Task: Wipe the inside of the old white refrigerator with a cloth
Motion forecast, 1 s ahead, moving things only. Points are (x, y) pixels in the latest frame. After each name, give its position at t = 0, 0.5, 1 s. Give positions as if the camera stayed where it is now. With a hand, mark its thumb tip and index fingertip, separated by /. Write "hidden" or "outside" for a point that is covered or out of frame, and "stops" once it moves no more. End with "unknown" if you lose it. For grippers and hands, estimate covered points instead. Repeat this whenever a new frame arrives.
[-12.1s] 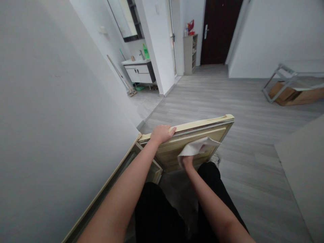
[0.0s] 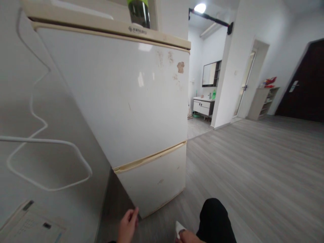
left hand: (137, 207)/(134, 217) (115, 162)/(113, 160) (120, 163)/(117, 161)

